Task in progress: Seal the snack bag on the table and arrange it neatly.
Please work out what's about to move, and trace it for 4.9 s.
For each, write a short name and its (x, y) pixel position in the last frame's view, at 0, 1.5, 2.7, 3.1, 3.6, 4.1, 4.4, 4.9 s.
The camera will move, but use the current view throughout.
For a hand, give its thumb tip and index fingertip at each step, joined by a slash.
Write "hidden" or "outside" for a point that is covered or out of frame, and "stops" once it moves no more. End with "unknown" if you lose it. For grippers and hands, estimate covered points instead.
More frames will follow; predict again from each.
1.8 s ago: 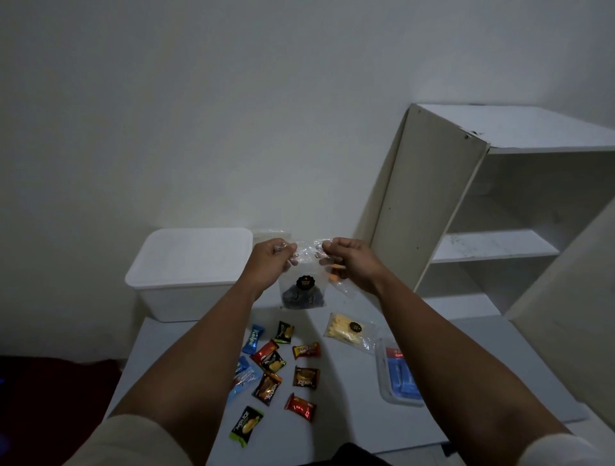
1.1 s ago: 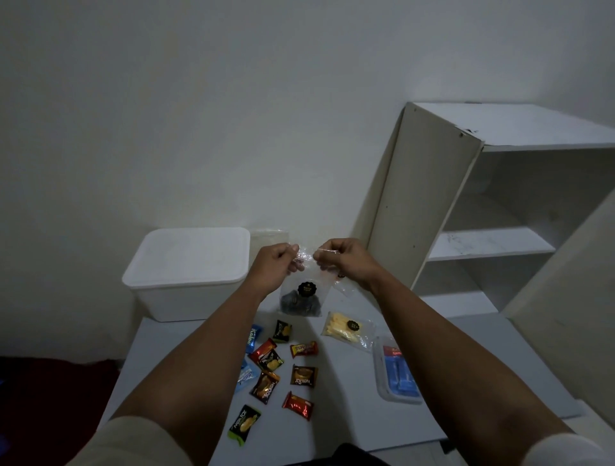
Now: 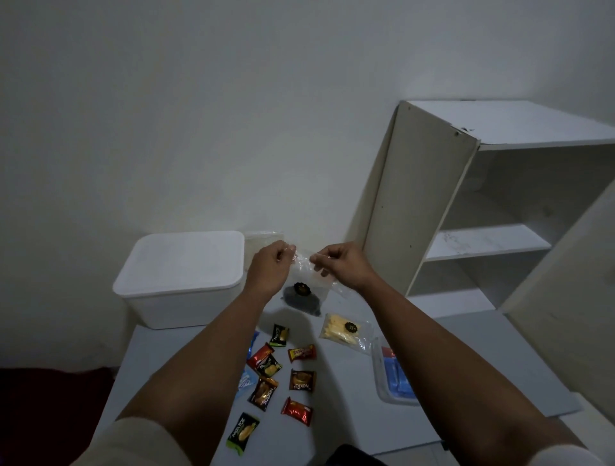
clear zip bag of dark snacks: (304, 285) (305, 284) (304, 275) (310, 264) (307, 253) (289, 257) stops
left hand: (293, 245)/(293, 257) (305, 257)/(298, 272) (296, 244)/(300, 251) (293, 239)/(297, 244) (301, 275)/(297, 271) (287, 266)/(282, 271) (316, 275)/(313, 271) (328, 281)/(323, 274)
right hand: (314, 258)/(315, 265) (315, 260)/(311, 265) (334, 244)/(327, 247) (324, 260)/(321, 261) (315, 246)/(314, 247) (310, 252)/(307, 249) (352, 269)/(363, 271) (352, 284)/(352, 287)

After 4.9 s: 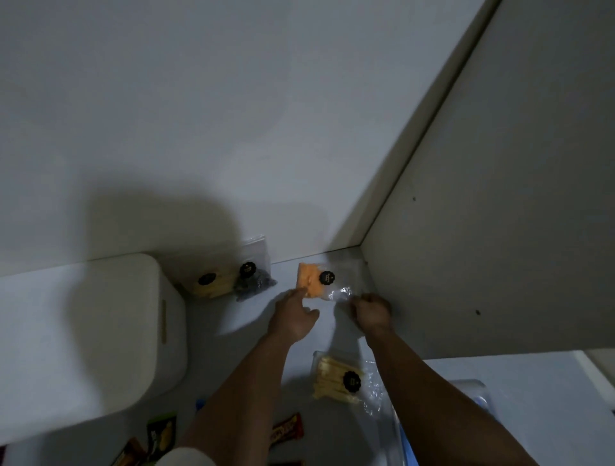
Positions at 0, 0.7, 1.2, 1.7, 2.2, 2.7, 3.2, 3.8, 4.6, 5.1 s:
clear zip bag of orange snacks: (325, 281) (296, 416) outside outside outside outside outside outside outside (254, 456)
left hand: (315, 310)/(307, 289) (297, 382)/(302, 397) outside outside outside outside outside outside/(253, 465) (215, 440)/(233, 464) (200, 437)/(223, 439)
right hand: (351, 301)/(351, 308) (314, 400)/(322, 420) outside outside outside outside outside outside outside (291, 459)/(280, 465)

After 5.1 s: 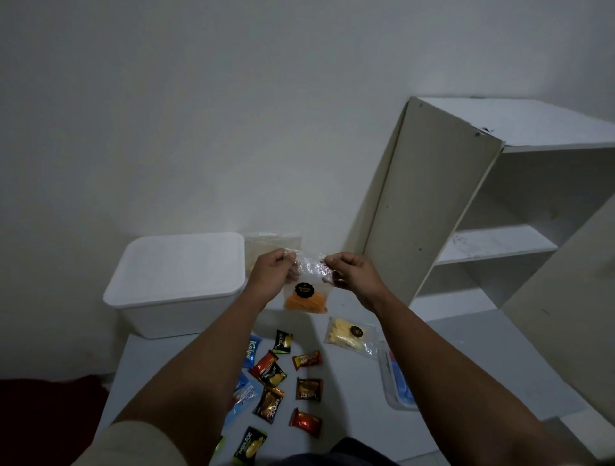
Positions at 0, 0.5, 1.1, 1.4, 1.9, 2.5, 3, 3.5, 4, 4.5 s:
clear zip bag of orange snacks: (307, 286) (303, 290) (304, 299) (310, 297) (301, 291) (316, 281) (321, 278) (312, 266) (297, 271) (315, 287)
left hand: (290, 254)/(296, 266) (291, 256)/(299, 267) (295, 260)/(298, 274) (301, 255)/(292, 257) (304, 263)/(308, 263) (302, 255)/(307, 262) (314, 254)/(317, 254) (309, 246)/(312, 256) (299, 246)/(304, 253) (305, 251)/(308, 257)
right hand: (328, 261)/(323, 266) (321, 264)/(320, 269) (313, 270)/(316, 276) (316, 268)/(319, 274) (313, 260)/(313, 266) (306, 261)/(308, 263) (320, 256)/(319, 260) (318, 250)/(318, 254) (312, 257)/(311, 262) (336, 262)/(332, 265)

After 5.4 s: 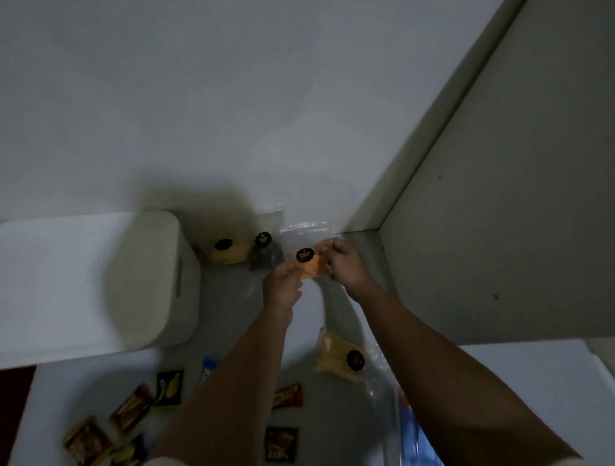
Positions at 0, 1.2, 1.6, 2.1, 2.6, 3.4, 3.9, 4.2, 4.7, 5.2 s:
clear zip bag of orange snacks: (307, 253) (298, 239) stops
clear zip bag of yellow stick snacks: (351, 359) (351, 359) (341, 344) (317, 385) (287, 436) (245, 421) outside outside outside outside
left hand: (301, 268)/(300, 266) (330, 354)/(313, 339) (322, 354)/(306, 338) (306, 375)/(308, 374) (257, 436)/(263, 429) (199, 416)/(216, 373) (218, 436)/(218, 449) (209, 445)/(217, 453) (207, 445)/(223, 457) (204, 444)/(213, 458)
right hand: (324, 253)/(316, 253) (380, 356)/(389, 345) (367, 352)/(377, 342) (321, 387)/(319, 389) (271, 432)/(271, 419) (261, 418)/(266, 421) outside/(269, 441) outside/(263, 459) outside outside

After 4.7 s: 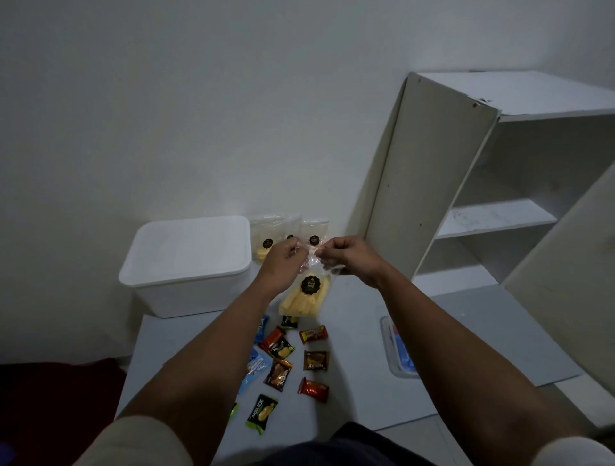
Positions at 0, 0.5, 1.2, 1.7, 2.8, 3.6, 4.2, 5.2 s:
clear zip bag of yellow stick snacks: (309, 284) (308, 281) (307, 274) (307, 274) (303, 278) (312, 285) (315, 267) (318, 266)
left hand: (301, 250)/(307, 257) (300, 247)/(304, 255) (292, 241)/(302, 248) (293, 240)/(302, 249) (292, 240)/(300, 250) (315, 252)/(320, 255) (310, 238)/(317, 254) (310, 242)/(310, 260)

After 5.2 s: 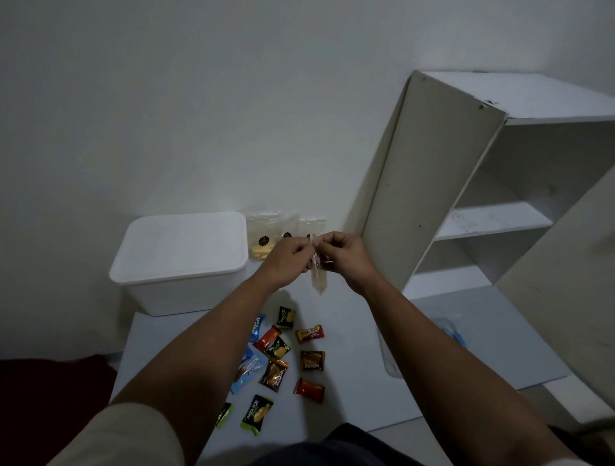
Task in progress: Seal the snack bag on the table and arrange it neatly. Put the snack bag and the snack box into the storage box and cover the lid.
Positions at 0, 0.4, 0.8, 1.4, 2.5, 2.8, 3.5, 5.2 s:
clear zip bag of yellow stick snacks: (318, 267) (315, 258) (309, 255) (342, 258) (335, 237) stops
white rectangular storage box lid: (182, 247) (182, 247) (182, 247) (182, 247) (182, 247) (182, 247) (182, 247) (336, 283)
left hand: (311, 243)/(311, 261) (305, 231)/(307, 247) (306, 232)/(307, 244) (332, 250)/(336, 249) (336, 239)/(325, 238) (339, 242)/(327, 240) (192, 235)/(184, 225) (289, 295)/(292, 289)
right hand: (316, 243)/(316, 251) (310, 249)/(312, 246) (313, 250)/(313, 253) (357, 236)/(351, 240) (343, 236)/(343, 237) (346, 242)/(349, 242) (261, 234)/(261, 239) (392, 288)/(390, 287)

